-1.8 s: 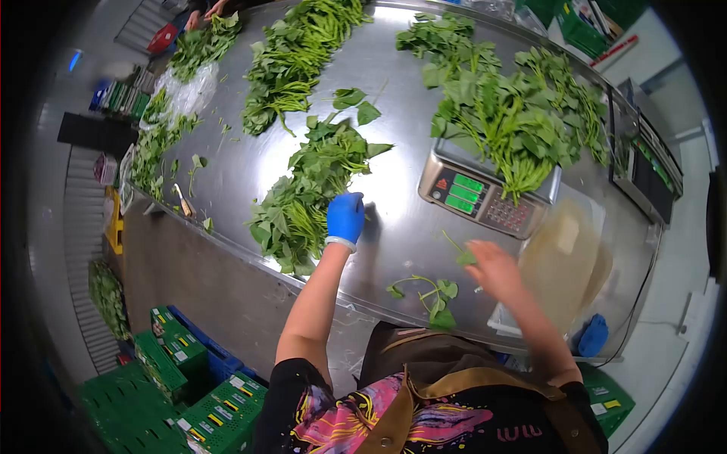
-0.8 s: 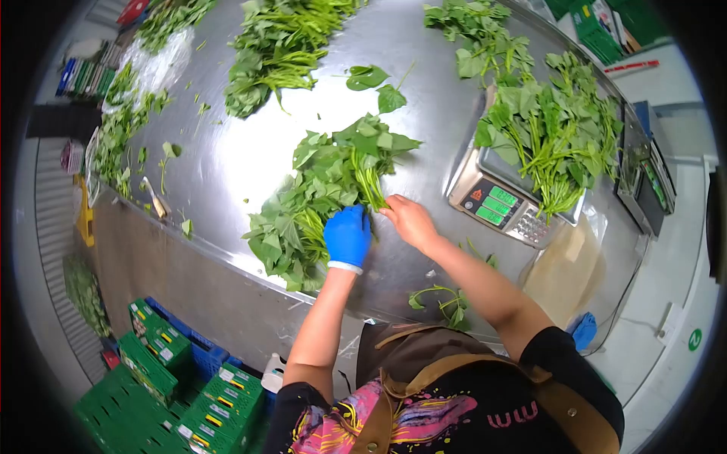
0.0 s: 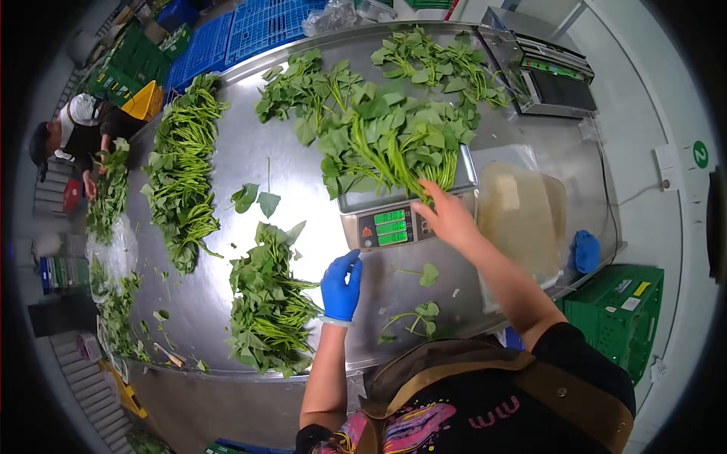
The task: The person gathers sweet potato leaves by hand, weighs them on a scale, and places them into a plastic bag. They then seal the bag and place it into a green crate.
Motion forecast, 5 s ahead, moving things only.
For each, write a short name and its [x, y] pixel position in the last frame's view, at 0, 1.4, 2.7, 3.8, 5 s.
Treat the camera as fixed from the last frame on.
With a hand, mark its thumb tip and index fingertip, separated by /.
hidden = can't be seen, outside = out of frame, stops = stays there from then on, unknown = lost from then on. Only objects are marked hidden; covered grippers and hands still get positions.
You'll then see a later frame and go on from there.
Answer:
bunch of sweet potato leaves: [403, 138] [544, 189] [532, 220] [519, 271] [562, 324]
translucent beige wrapping sheet: [517, 221] [517, 221] [538, 234] [518, 272] [563, 325]
clear plastic bag with labels: [513, 227] [513, 227] [513, 227] [513, 227] [552, 235]
left hand: [356, 265]/[354, 253] [545, 189]/[526, 180] [505, 227]/[498, 235] [503, 297]/[517, 275] [566, 275]/[570, 270]
right hand: [417, 204]/[425, 184] [552, 228]/[548, 220] [581, 234]/[580, 231] [521, 298]/[521, 260] [580, 303]/[564, 300]

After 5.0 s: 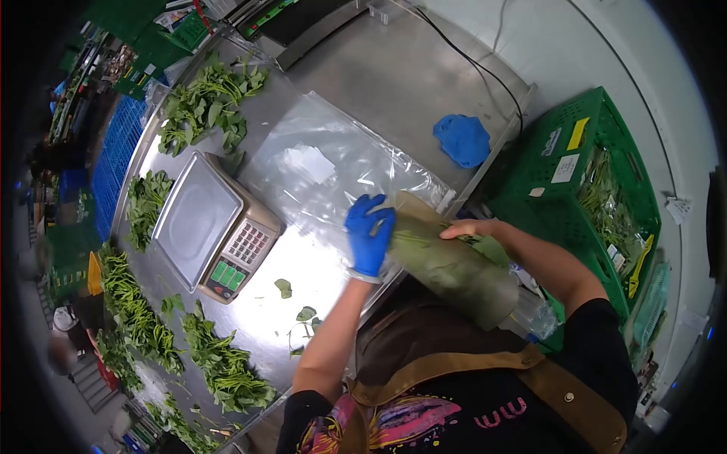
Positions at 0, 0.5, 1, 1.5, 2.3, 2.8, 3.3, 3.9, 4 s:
bunch of sweet potato leaves: [452, 261] [373, 207] [451, 185] [376, 222] [347, 262] [332, 294] [341, 265] [323, 316] [319, 322]
translucent beige wrapping sheet: [452, 263] [370, 202] [464, 179] [373, 216] [353, 266] [347, 297] [352, 284] [402, 37] [301, 168]
clear plastic bag with labels: [346, 182] [342, 187] [434, 165] [353, 220] [335, 287] [319, 326] [347, 305] [318, 357] [315, 365]
left hand: [389, 216]/[390, 208] [425, 273]/[431, 262] [362, 246]/[349, 220] [360, 288]/[378, 277] [305, 328]/[326, 318] [285, 346]/[327, 358] [326, 344]/[322, 330] [310, 364]/[343, 377] [311, 373]/[345, 384]
right hand: [448, 231]/[435, 233] [388, 201]/[376, 208] [482, 170]/[456, 172] [377, 199]/[384, 189] [419, 264]/[408, 236] [418, 272]/[426, 264] [337, 364]/[347, 356] [708, 179]/[703, 160] [402, 240]/[366, 227]

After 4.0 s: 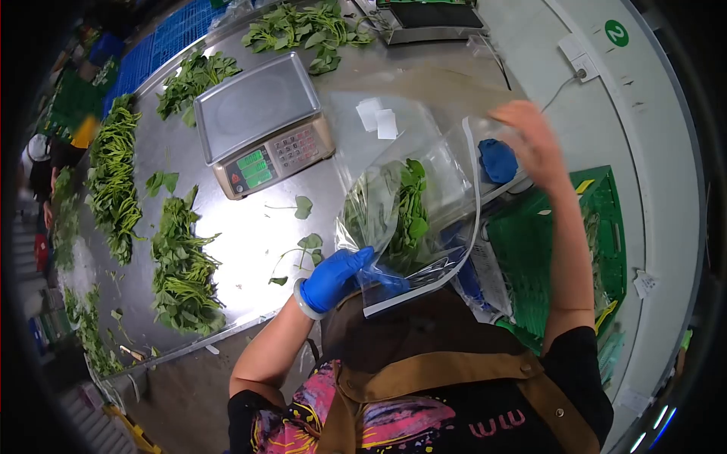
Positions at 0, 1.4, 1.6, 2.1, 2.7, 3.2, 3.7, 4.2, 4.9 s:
bunch of sweet potato leaves: [386, 210] [402, 220] [401, 220] [404, 224] [397, 224] [399, 225] [403, 238] [398, 229] [397, 224]
translucent beige wrapping sheet: [432, 93] [384, 85] stops
clear plastic bag with labels: [403, 221] [416, 245] [414, 247] [417, 253] [410, 254] [405, 236] [403, 240] [397, 232] [397, 227]
left hand: [366, 251]/[389, 280] [400, 322]/[402, 317] [390, 316]/[396, 313] [386, 317]/[391, 309] [386, 321]/[383, 309] [373, 303]/[376, 285] [357, 278]/[366, 282] [350, 271]/[364, 279] [334, 243]/[339, 218]
right hand: [517, 140]/[510, 118] [413, 329]/[413, 325] [412, 331]/[412, 328] [439, 334]/[439, 330] [441, 330]/[441, 325] [471, 264]/[465, 252] [460, 234]/[462, 244] [408, 274]/[400, 244] [431, 242]/[421, 229]

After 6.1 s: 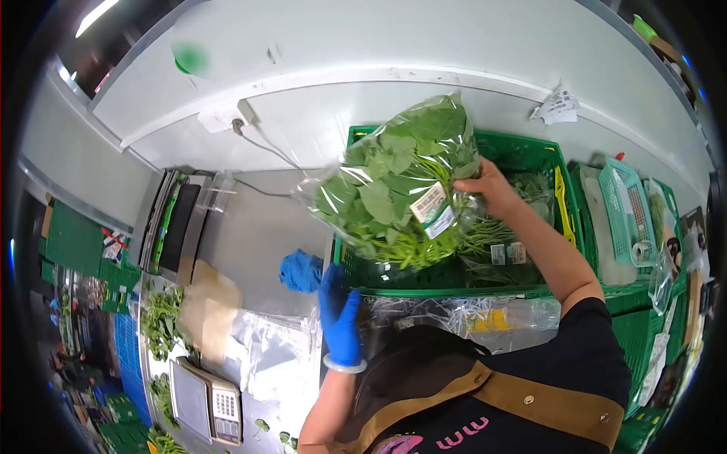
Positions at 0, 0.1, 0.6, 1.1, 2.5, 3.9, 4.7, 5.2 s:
bunch of sweet potato leaves: [400, 187] [408, 197] [404, 229] hidden hidden hidden hidden hidden
translucent beige wrapping sheet: [210, 309] [210, 309] [210, 309] [210, 309] [210, 309] [210, 309] [207, 314] [258, 342]
clear plastic bag with labels: [398, 187] [405, 194] [404, 229] hidden hidden hidden hidden hidden
large bunch of sweet potato leaves: outside outside outside outside outside [181, 395] stops
left hand: [355, 295]/[336, 270] [335, 309]/[321, 288] [320, 405]/[322, 397] outside outside [186, 415]/[190, 415] outside [175, 411]/[176, 417]
right hand: [455, 186]/[450, 162] [454, 185]/[444, 162] [385, 194]/[366, 174] outside outside [191, 398]/[187, 388] [217, 363]/[214, 362] [217, 418]/[215, 414]

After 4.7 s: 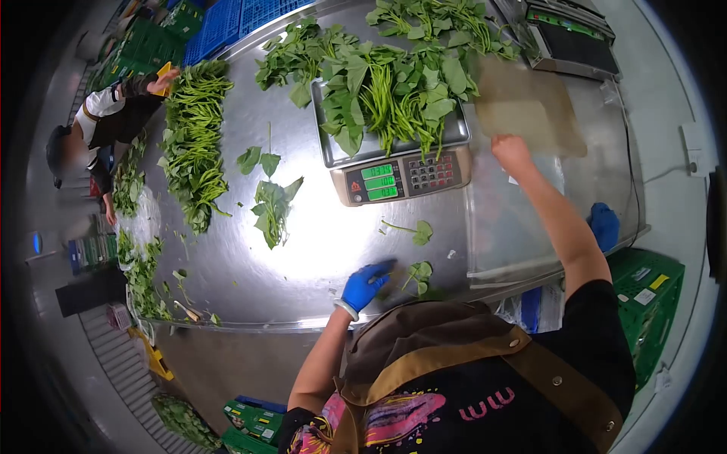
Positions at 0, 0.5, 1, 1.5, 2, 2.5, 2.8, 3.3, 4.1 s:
translucent beige wrapping sheet: [526, 108] [521, 186] stops
large bunch of sweet potato leaves: [395, 96] [395, 96] [395, 96] [395, 96] [395, 96] [395, 96] [395, 96] [395, 96] [462, 93]
small handful of sweet potato leaves: hidden [359, 74] [325, 62] [294, 237] [337, 261] [325, 277] [328, 248] [338, 254] [338, 254]
left hand: [386, 276]/[385, 266] [388, 99]/[369, 101] [312, 91]/[313, 82] [301, 257]/[294, 251] [345, 279]/[339, 272] [354, 289]/[336, 281] [341, 272]/[327, 263] [299, 204]/[302, 194] [427, 77]/[432, 75]
right hand: [501, 152]/[499, 147] [454, 197]/[457, 189] [395, 123]/[385, 111] [345, 257]/[342, 244] [358, 277]/[360, 271] [369, 293]/[376, 286] [362, 277]/[366, 268] [465, 135]/[469, 129] [470, 126]/[470, 113]

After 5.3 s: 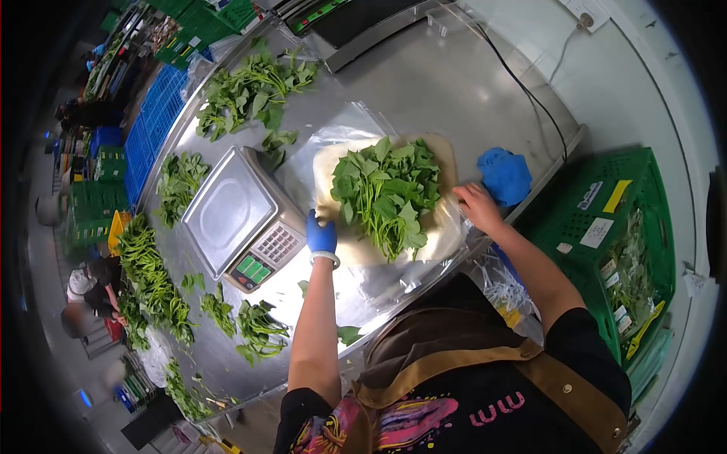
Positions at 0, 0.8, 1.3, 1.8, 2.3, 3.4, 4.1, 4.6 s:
translucent beige wrapping sheet: [389, 202] [383, 202] [383, 202] [383, 202] [379, 210] [389, 253] [420, 238] [468, 320]
large bunch of sweet potato leaves: [386, 193] [386, 193] [386, 193] [386, 193] [386, 193] [393, 266] [417, 244] [465, 325]
single green leaf: hidden hidden [437, 183] [461, 137] [453, 100] stops
left hand: [327, 222]/[311, 211] [406, 187]/[404, 170] [432, 186]/[430, 182] [433, 183]/[431, 172] [308, 217]/[299, 202] [378, 296]/[372, 261] [384, 286]/[385, 280] [402, 264]/[401, 262]
right hand: [463, 203]/[457, 192] [432, 176]/[433, 169] [446, 175]/[443, 175] [477, 145]/[473, 143] [456, 215]/[452, 202] [399, 286]/[400, 281] [425, 250]/[416, 207] [474, 315]/[465, 300]

